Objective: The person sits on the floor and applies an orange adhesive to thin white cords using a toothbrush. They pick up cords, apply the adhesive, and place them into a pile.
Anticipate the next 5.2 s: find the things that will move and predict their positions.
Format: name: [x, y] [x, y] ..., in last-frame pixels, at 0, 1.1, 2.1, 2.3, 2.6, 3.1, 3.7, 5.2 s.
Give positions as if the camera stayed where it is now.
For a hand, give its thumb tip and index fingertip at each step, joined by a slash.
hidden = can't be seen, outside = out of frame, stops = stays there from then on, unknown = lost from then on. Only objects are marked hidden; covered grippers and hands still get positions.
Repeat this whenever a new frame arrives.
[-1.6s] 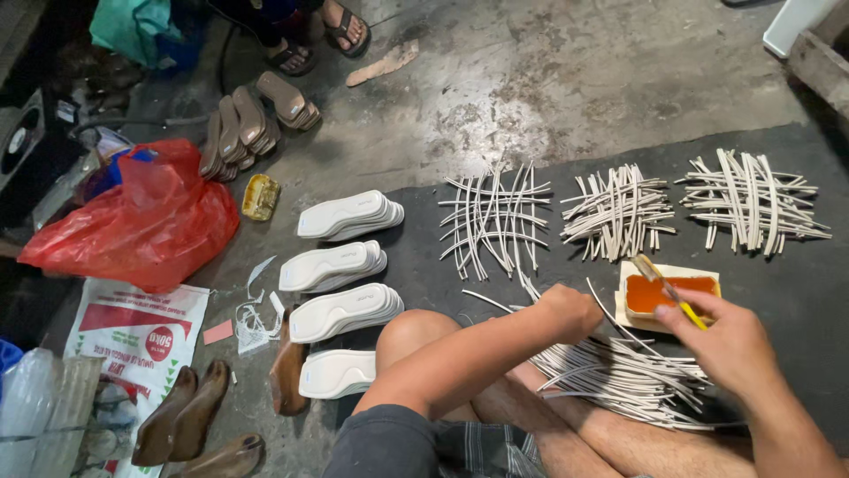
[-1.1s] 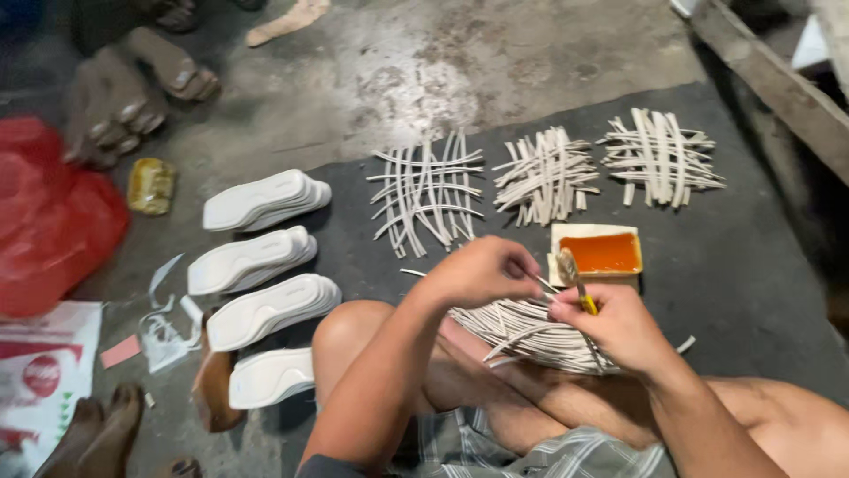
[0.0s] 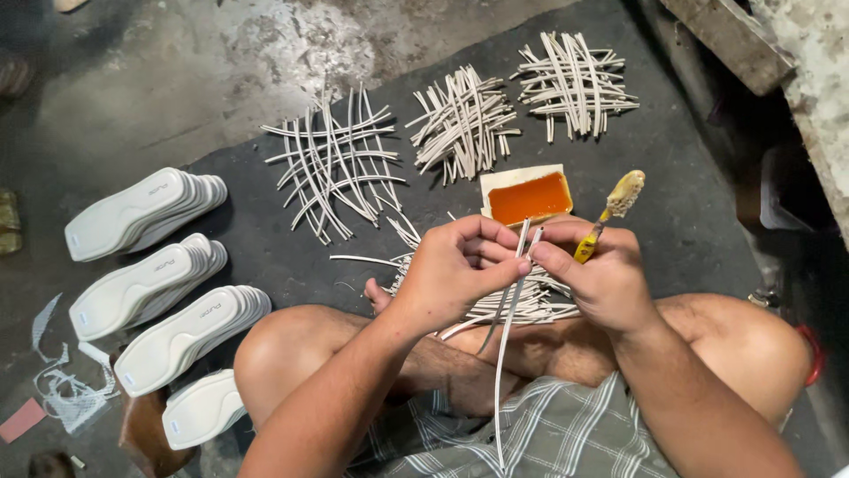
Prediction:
yellow toothbrush: [604, 218] [625, 226] [677, 339] [674, 336] [648, 247] [576, 214] [566, 213] [529, 230]
pair of thin white cords: [505, 332] [501, 339] [537, 247] [540, 260] [560, 290] [460, 283] [461, 299] [453, 190]
left hand: [520, 263]/[515, 242] [524, 276]/[531, 262] [532, 301]/[546, 305] [533, 301]/[546, 296] [535, 280]/[540, 269] [486, 218]/[484, 213] [491, 225]/[495, 223] [418, 141]/[419, 138]
right hand: [541, 251]/[536, 238] [555, 257]/[552, 247] [561, 331]/[565, 320] [565, 328]/[569, 313] [566, 286]/[564, 266] [561, 210]/[557, 198] [567, 223]/[565, 204] [508, 253]/[509, 267]

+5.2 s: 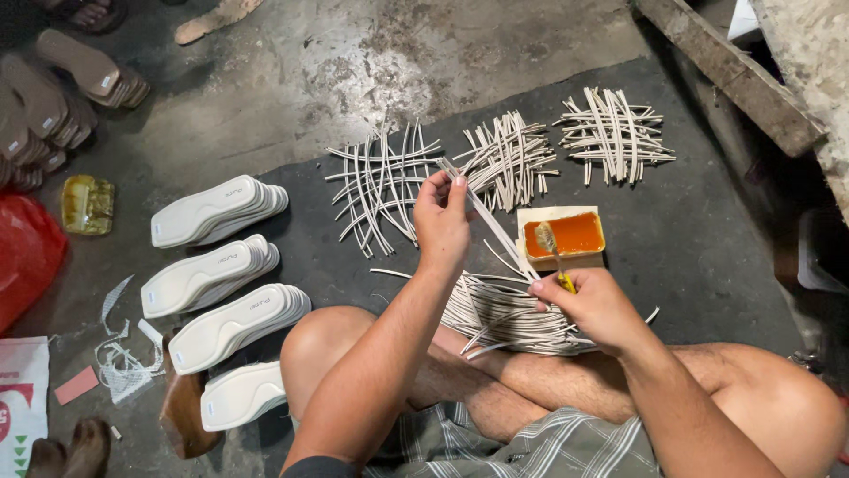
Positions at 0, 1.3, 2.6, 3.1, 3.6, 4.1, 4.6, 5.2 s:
yellow toothbrush: [558, 266] [619, 243] [616, 228] [607, 225] [606, 224] [600, 225] [597, 226] [558, 275]
pair of thin white cords: [491, 223] [537, 317] [505, 284] [372, 190] [378, 208] [387, 209] stops
left hand: [463, 177]/[463, 175] [560, 279]/[557, 269] [508, 225]/[514, 213] [338, 175]/[337, 174] [339, 203]/[340, 205] [444, 261]/[456, 253] [466, 300]/[470, 294] [486, 317]/[493, 312]
right hand: [538, 285]/[537, 299] [580, 259]/[579, 257] [615, 232]/[619, 218] [607, 231]/[611, 219] [605, 229]/[608, 218] [602, 230]/[605, 214] [595, 237]/[597, 219] [543, 316]/[537, 302]

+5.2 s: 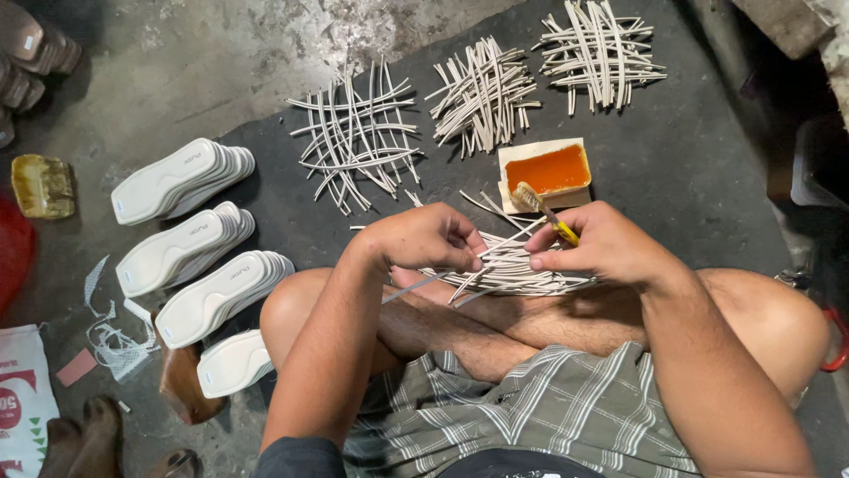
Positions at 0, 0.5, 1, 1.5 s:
yellow toothbrush: [552, 219] [573, 229] [661, 182] [656, 172]
pair of thin white cords: [464, 263] [446, 275] [573, 244] [567, 265]
left hand: [475, 270]/[483, 263] [470, 275]/[474, 266] [550, 255]/[555, 241] [566, 255]/[571, 239]
right hand: [537, 264]/[530, 249] [562, 264]/[555, 254] [591, 209]/[587, 189] [588, 208]/[587, 193]

